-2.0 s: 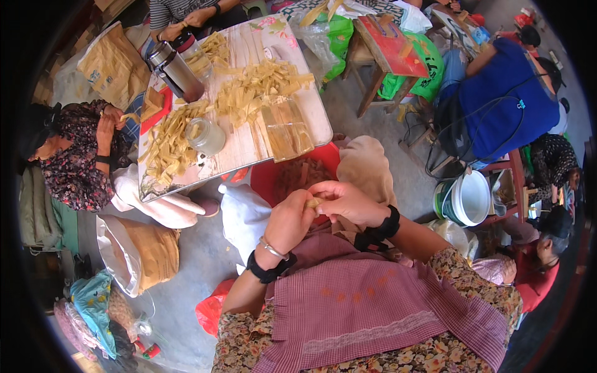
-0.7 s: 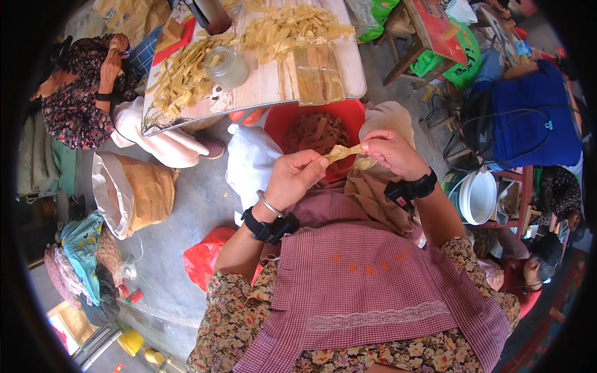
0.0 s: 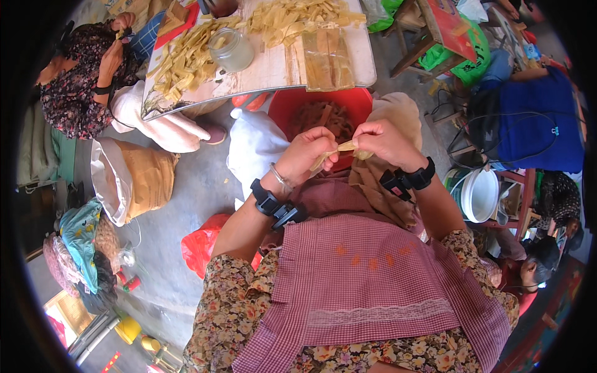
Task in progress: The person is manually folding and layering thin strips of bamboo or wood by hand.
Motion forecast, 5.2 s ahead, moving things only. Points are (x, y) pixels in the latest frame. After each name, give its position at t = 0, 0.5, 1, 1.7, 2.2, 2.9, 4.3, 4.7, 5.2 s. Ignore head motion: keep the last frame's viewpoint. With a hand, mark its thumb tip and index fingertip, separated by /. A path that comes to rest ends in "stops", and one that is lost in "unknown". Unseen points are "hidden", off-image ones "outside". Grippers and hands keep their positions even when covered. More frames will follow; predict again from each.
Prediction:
pale yellow strip: (343, 147) (342, 93) (347, 89) (333, 145) (334, 102) (351, 125) (340, 141) (330, 145) (332, 145)
left hand: (336, 144)/(335, 146) (311, 99)/(315, 91) (315, 99)/(321, 92) (312, 152)/(310, 135) (297, 125)/(296, 115) (341, 140)/(347, 131) (340, 142)/(337, 135) (323, 145)/(314, 152) (326, 147)/(317, 153)
right hand: (356, 142)/(354, 148) (364, 99)/(360, 98) (372, 85)/(371, 83) (347, 148)/(341, 144) (371, 110)/(355, 107) (351, 136)/(346, 135) (348, 144)/(340, 149) (341, 153)/(333, 157) (342, 160)/(339, 164)

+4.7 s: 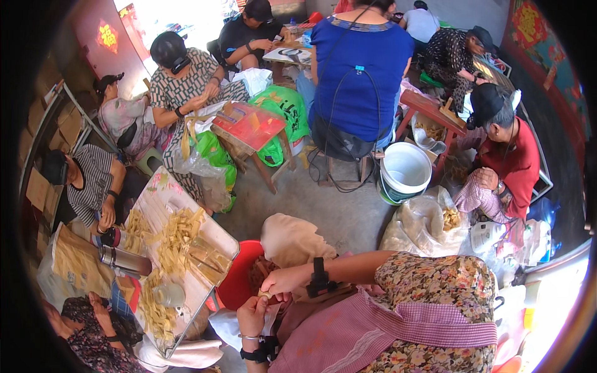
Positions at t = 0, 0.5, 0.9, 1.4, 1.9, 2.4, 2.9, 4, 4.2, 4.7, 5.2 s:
pale yellow strip: (264, 295) (258, 298) (257, 306) (259, 294) (262, 294) (217, 260) (230, 248) (240, 279) (242, 278) (249, 277) (256, 287)
left hand: (262, 298)/(264, 305) (258, 301)/(259, 307) (256, 308)/(258, 315) (238, 296)/(249, 294) (256, 297)/(257, 300) (214, 276)/(211, 273) (219, 285)/(216, 281) (249, 293)/(255, 298) (253, 295)/(260, 298) (242, 301)/(253, 303) (257, 294)/(258, 287)
right hand: (272, 294)/(272, 299) (269, 301)/(273, 302) (266, 304)/(273, 308) (266, 278)/(272, 283) (266, 283)/(272, 285) (227, 253)/(225, 249) (236, 244)/(236, 245) (247, 269)/(240, 277) (246, 271)/(238, 279) (255, 286)/(248, 284) (256, 286)/(254, 289)

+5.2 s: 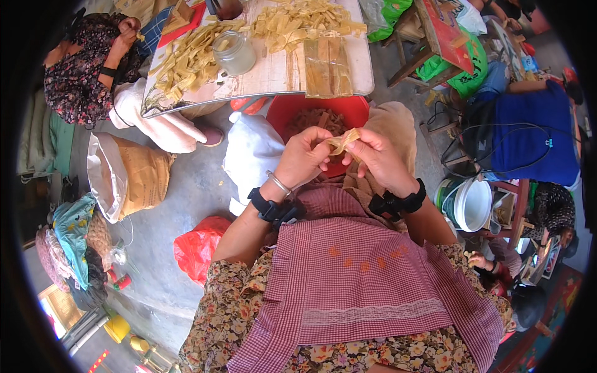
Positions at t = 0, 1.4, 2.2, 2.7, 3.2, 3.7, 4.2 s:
pale yellow strip: (341, 141) (347, 156) (349, 152) (341, 161) (334, 114) (336, 73) (328, 134)
left hand: (332, 147)/(337, 141) (340, 155)/(335, 143) (329, 156)/(330, 166) (335, 156)/(333, 155) (313, 121)/(308, 118) (316, 72)/(316, 66) (308, 123)/(321, 110)
right hand: (350, 142)/(339, 141) (356, 157)/(339, 151) (372, 143)/(364, 140) (355, 153)/(348, 147) (355, 115)/(347, 106) (352, 74)/(349, 74) (342, 135)/(328, 133)

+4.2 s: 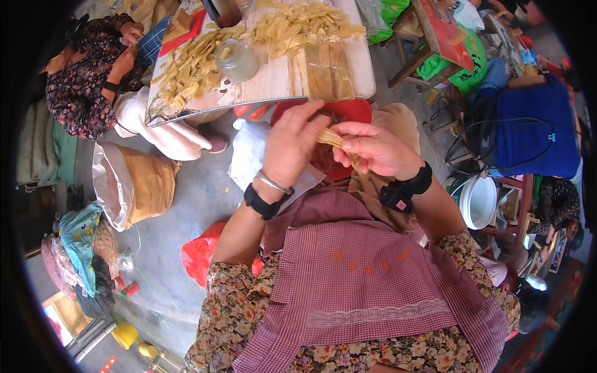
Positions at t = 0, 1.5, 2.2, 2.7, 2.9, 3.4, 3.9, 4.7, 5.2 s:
pale yellow strip: (332, 139) (351, 172) (350, 167) (352, 158) (353, 157) (343, 157) (339, 113) (308, 84) (289, 132)
left hand: (312, 129)/(324, 115) (346, 174)/(346, 169) (345, 168)/(340, 160) (339, 165)/(333, 174) (338, 161)/(335, 172) (334, 153)/(337, 156) (323, 115)/(320, 115) (305, 90)/(301, 89) (281, 131)/(282, 133)
right hand: (346, 140)/(332, 138) (354, 159)/(345, 158) (358, 165)/(344, 166) (373, 150)/(366, 146) (372, 147)/(370, 144) (351, 152)/(348, 150) (354, 111)/(349, 106) (354, 80)/(355, 79) (361, 69)/(354, 60)

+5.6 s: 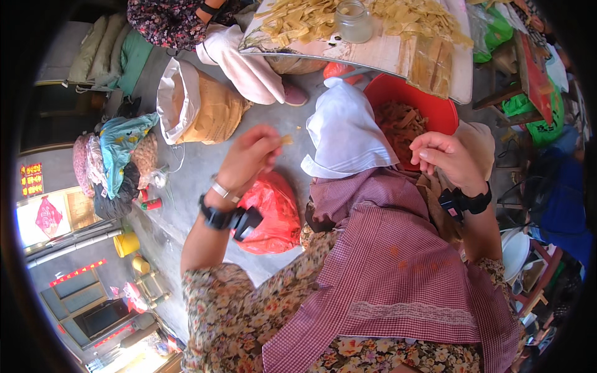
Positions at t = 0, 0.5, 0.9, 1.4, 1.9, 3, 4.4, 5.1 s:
pale yellow strip: (285, 141) (444, 33) (433, 49) hidden hidden hidden hidden hidden
left hand: (278, 139)/(279, 139) (420, 26)/(418, 22) (426, 51)/(423, 51) (434, 92)/(436, 88) (408, 37)/(400, 18) (395, 37)/(393, 23) (390, 172)/(387, 174) (397, 146)/(400, 141)
right hand: (422, 152)/(414, 150) (401, 161)/(393, 160) (398, 164)/(392, 138) (390, 161)/(386, 146) (424, 162)/(417, 156) (459, 218)/(451, 210) (385, 145)/(385, 144) (510, 169)/(508, 171)

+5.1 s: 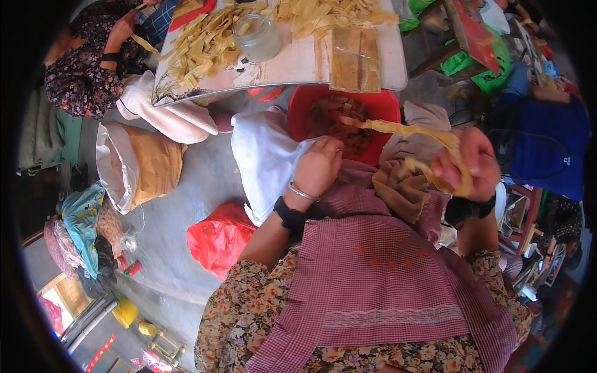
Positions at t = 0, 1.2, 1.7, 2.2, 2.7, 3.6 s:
long pale yellow strip: (438, 140) (345, 115) (359, 150) (357, 162) (371, 143) (361, 142)
left hand: (339, 153)/(341, 146) (333, 121)/(335, 115) (338, 145)/(338, 133) (339, 132)/(345, 134) (357, 162)/(356, 142) (353, 141)/(361, 135)
right hand: (470, 161)/(468, 163) (385, 111)/(381, 88) (375, 163)/(367, 162) (382, 179)/(369, 183) (394, 146)/(381, 153) (368, 159)/(362, 154)

